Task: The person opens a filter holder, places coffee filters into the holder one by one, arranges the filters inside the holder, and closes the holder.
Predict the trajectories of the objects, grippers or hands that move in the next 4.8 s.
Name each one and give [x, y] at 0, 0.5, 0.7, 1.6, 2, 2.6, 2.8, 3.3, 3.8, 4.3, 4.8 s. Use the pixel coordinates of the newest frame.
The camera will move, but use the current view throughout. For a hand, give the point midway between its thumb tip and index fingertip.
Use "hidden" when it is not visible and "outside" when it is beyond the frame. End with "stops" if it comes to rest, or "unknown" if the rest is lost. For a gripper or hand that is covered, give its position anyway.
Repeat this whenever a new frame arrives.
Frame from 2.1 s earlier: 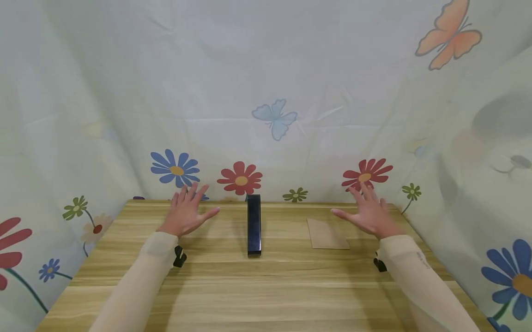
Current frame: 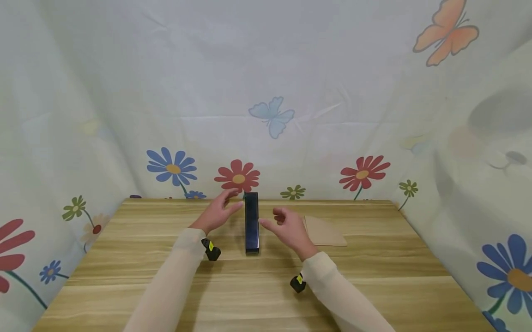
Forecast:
black filter holder with translucent hinged lid: [252, 222] [252, 222] [252, 222] [251, 222] [251, 223] [252, 222] [252, 222] [252, 222] [252, 222] [254, 223] [252, 235]
left hand: [246, 196] [251, 196] [253, 197] [257, 204] [258, 204] [259, 204] [258, 204] [260, 203] [260, 204] [261, 206] [257, 218]
right hand: [270, 214] [259, 220] [257, 221] [252, 224] [252, 225] [252, 226] [252, 226] [252, 226] [252, 227] [256, 230] [260, 243]

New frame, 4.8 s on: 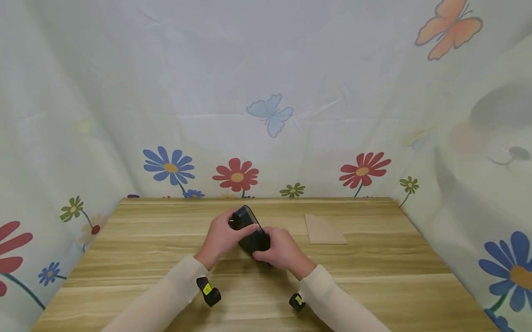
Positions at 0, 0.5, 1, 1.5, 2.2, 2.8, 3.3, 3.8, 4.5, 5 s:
black filter holder with translucent hinged lid: [251, 234] [251, 243] [251, 254] [250, 261] [249, 264] [248, 264] [247, 264] [249, 272] stops
left hand: [256, 217] [254, 227] [252, 243] [248, 255] [246, 258] [245, 258] [247, 260] [250, 264] stops
right hand: [258, 242] [261, 251] [262, 261] [260, 268] [260, 270] [259, 270] [250, 258] [235, 246] [231, 248] [231, 248]

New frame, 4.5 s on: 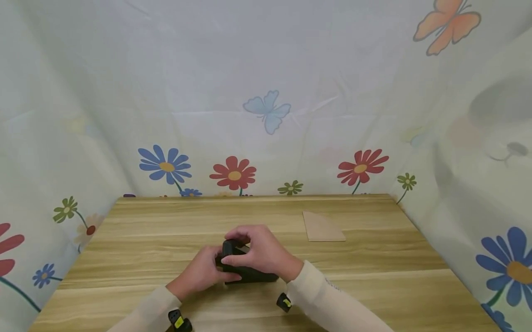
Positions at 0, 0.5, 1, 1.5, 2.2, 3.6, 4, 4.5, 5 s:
right hand: [229, 247] [229, 248] [242, 242] [256, 240] [282, 237] [306, 240] [309, 241] stops

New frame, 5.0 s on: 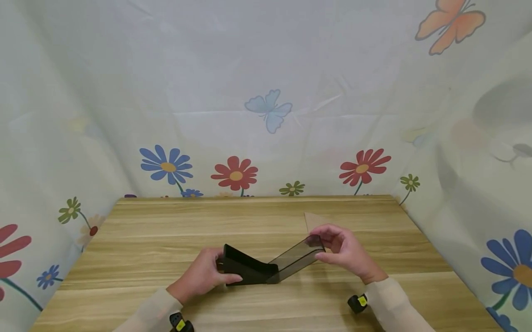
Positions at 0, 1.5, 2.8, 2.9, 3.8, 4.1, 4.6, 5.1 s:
brown paper coffee filter: [315, 221] [315, 221] [326, 226] [326, 227] [327, 222] [325, 221] stops
right hand: [316, 241] [325, 215] [327, 221] [328, 221] [327, 220] stops

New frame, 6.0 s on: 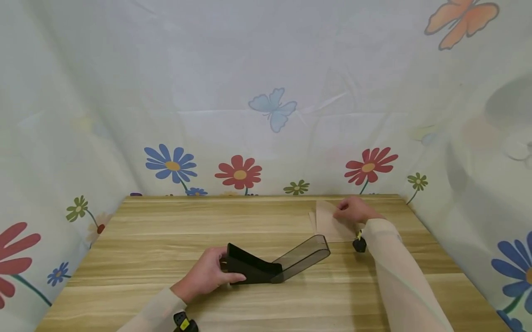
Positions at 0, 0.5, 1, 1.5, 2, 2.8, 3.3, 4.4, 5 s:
brown paper coffee filter: [331, 219] [331, 215] [331, 210] [331, 205] [320, 201] [297, 213] [279, 228] [262, 251] [258, 255]
right hand: [338, 214] [338, 210] [344, 206] [341, 201] [333, 196] [311, 210] [290, 226] [270, 247] [266, 253]

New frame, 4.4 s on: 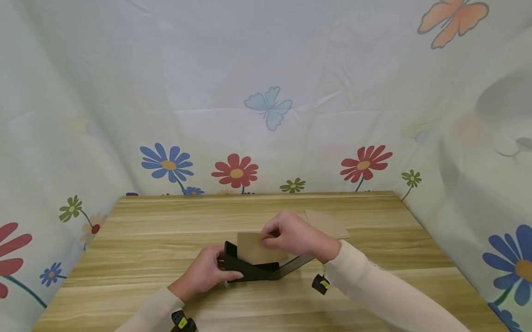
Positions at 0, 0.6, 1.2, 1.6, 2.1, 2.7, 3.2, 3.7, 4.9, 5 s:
brown paper coffee filter: [258, 248] [255, 253] [251, 255] [250, 257] [248, 257] [248, 259] [247, 259] [247, 259] [253, 261] [253, 261]
right hand: [267, 244] [263, 251] [261, 255] [260, 256] [259, 259] [261, 261] [260, 262] [259, 263] [262, 236] [267, 227]

